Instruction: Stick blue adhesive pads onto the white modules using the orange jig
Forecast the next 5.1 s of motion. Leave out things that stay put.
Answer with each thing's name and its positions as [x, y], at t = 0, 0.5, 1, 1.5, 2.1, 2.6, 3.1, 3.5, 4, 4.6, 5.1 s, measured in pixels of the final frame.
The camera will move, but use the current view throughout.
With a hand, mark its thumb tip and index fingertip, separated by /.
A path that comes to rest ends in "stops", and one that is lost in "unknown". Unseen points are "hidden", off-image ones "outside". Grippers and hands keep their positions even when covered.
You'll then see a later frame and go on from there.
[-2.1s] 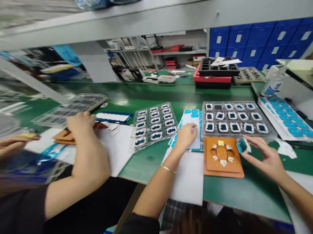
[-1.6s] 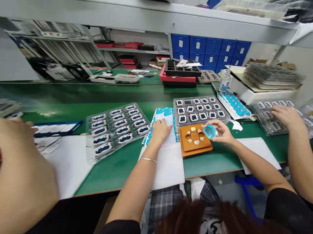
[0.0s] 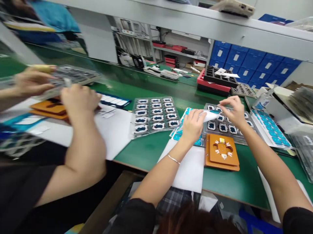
white module: [212, 117] [212, 117] [212, 117] [212, 117] [212, 117] [212, 117] [214, 119] [230, 143] [228, 146] [223, 147] [222, 147]
white sheet of blue adhesive pads: [203, 117] [203, 112] [198, 121] [203, 111] [199, 124] [196, 125] stops
blue adhesive pad: hidden [218, 109] [226, 118] [224, 145] [222, 148] stops
left hand: [201, 120]/[205, 114] [198, 118]/[204, 110] [205, 124]/[198, 113] [200, 117]/[195, 106] [199, 128]/[195, 120] [199, 132]/[193, 129] [199, 134]/[195, 128] [212, 133]/[210, 132] [224, 156]/[222, 147] [225, 156]/[221, 141] [224, 153]/[221, 142]
right hand: [219, 105]/[219, 105] [218, 113]/[216, 105] [229, 117]/[231, 119] [225, 143]/[223, 140] [221, 145]/[220, 144] [215, 120]/[212, 119] [215, 118]/[213, 117] [230, 146]/[231, 143] [231, 152]/[229, 144] [225, 154]/[224, 148] [225, 155]/[224, 148]

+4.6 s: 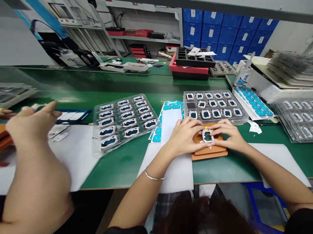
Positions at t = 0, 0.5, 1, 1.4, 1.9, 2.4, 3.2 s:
white module: [208, 136] [208, 136] [208, 137] [214, 134] [216, 133] [214, 136] [191, 103]
blue adhesive pad: [208, 136] [208, 136] [208, 136] [214, 134] [216, 132] [214, 135] hidden
left hand: [212, 146]/[206, 130] [210, 143]/[206, 131] [211, 144]/[209, 132] [217, 147]/[214, 122] [212, 136]/[218, 137] [217, 149]/[218, 141] [180, 117]/[171, 108]
right hand: [211, 143]/[210, 137] [212, 144]/[210, 137] [211, 143]/[211, 138] [214, 143]/[215, 125] [216, 141]/[215, 126] [216, 146]/[214, 130] [192, 106]/[188, 98]

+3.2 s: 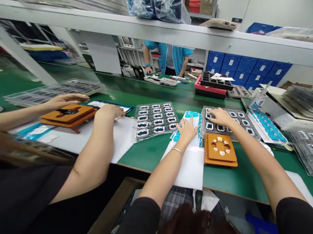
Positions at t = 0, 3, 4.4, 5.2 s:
white module: [208, 110] [208, 110] [208, 111] [229, 138]
left hand: [197, 126]/[191, 118] [221, 146]/[217, 146] [223, 160]/[222, 153] [223, 158]/[221, 152]
right hand: [209, 119]/[206, 112] [221, 145]/[221, 143] [211, 112]/[209, 110] [234, 142]/[232, 137]

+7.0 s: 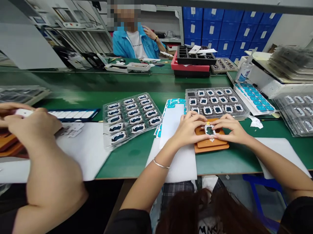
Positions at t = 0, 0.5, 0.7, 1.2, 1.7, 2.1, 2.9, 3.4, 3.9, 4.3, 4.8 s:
white module: [210, 130] [215, 129] [216, 128] [215, 130] [215, 131] [215, 131] [212, 130] [214, 134] [215, 136] stops
blue adhesive pad: [210, 131] [215, 128] [216, 128] [216, 129] [215, 130] [216, 131] [214, 130] [216, 134] [217, 136] stops
left hand: [214, 137]/[208, 127] [217, 139]/[216, 119] [216, 136]/[215, 124] [221, 139]/[213, 125] [222, 141]/[215, 127] [222, 142]/[219, 123] [222, 144]/[219, 121] [223, 142]/[220, 126] [224, 143]/[221, 128] [225, 148]/[223, 129] [225, 145]/[221, 130]
right hand: [213, 136]/[212, 130] [215, 137]/[215, 121] [217, 137]/[215, 122] [220, 137]/[214, 124] [219, 138]/[213, 127] [220, 139]/[213, 124] [216, 135]/[212, 121] [217, 134]/[212, 121] [218, 132]/[213, 123] [220, 131]/[215, 124] [219, 136]/[215, 126]

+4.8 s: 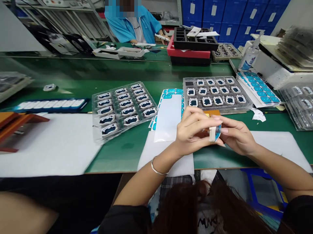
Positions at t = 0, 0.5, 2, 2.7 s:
white module: [215, 133] [216, 130] [220, 140] [220, 136]
blue adhesive pad: [218, 133] [219, 130] [223, 140] [223, 136]
left hand: [226, 141]/[222, 124] [226, 153]/[221, 121] [227, 162]/[223, 132] [227, 156]/[222, 125]
right hand: [219, 130]/[214, 119] [221, 127]/[217, 125] [217, 143]/[223, 136] [220, 127]/[220, 133]

